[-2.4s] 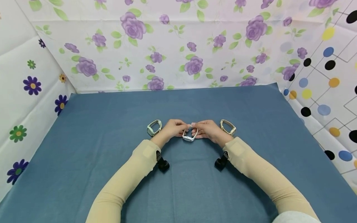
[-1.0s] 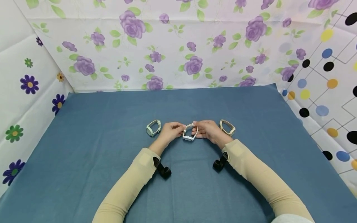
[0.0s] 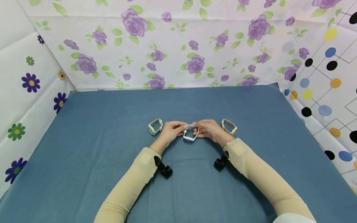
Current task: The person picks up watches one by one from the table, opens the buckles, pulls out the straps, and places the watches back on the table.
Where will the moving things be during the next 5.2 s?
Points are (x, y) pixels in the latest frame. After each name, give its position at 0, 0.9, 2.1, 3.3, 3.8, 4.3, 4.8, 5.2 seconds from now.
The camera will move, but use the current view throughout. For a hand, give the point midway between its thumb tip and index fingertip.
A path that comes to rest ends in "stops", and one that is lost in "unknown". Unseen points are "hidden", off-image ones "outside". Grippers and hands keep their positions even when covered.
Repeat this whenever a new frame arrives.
white wristwatch: (191, 133) (189, 134) (186, 139) (186, 138) (186, 137) stops
right hand: (190, 124) (189, 126) (189, 127) (188, 125) (190, 124) (188, 123) (187, 130) (187, 131)

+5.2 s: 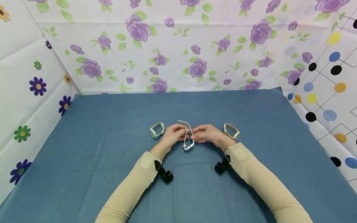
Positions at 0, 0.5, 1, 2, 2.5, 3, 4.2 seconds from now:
white wristwatch: (189, 138) (187, 140) (188, 139) (191, 137) (193, 134) (198, 131) (197, 128)
left hand: (186, 129) (187, 130) (184, 127) (176, 121) (177, 122) (180, 124) (177, 116)
right hand: (189, 134) (188, 135) (188, 136) (191, 136) (192, 134) (197, 131) (200, 126)

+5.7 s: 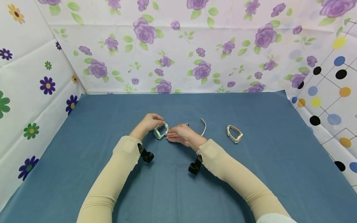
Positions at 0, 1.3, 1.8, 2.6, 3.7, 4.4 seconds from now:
mint green wristwatch: (161, 131) (175, 135) (176, 137) (177, 136) (176, 132) (180, 133)
left hand: (162, 120) (174, 126) (175, 129) (175, 126) (173, 123) (179, 124)
right hand: (167, 130) (175, 129) (177, 132) (176, 131) (177, 130) (179, 123)

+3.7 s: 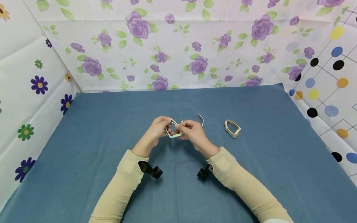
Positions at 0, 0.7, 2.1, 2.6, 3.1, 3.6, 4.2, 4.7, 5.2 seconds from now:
mint green wristwatch: (173, 129) (177, 130) (177, 131) (179, 131) (178, 134) (182, 133) (184, 133) (179, 137) (179, 137)
left hand: (170, 120) (176, 121) (175, 121) (175, 120) (176, 121) (178, 122) (178, 122) (175, 123) (175, 125)

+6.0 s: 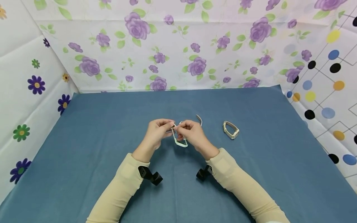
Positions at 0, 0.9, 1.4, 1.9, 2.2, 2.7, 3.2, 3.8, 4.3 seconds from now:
left hand: (172, 122) (174, 124) (174, 122) (173, 119) (174, 119) (174, 121) (171, 117) (168, 114) (172, 115)

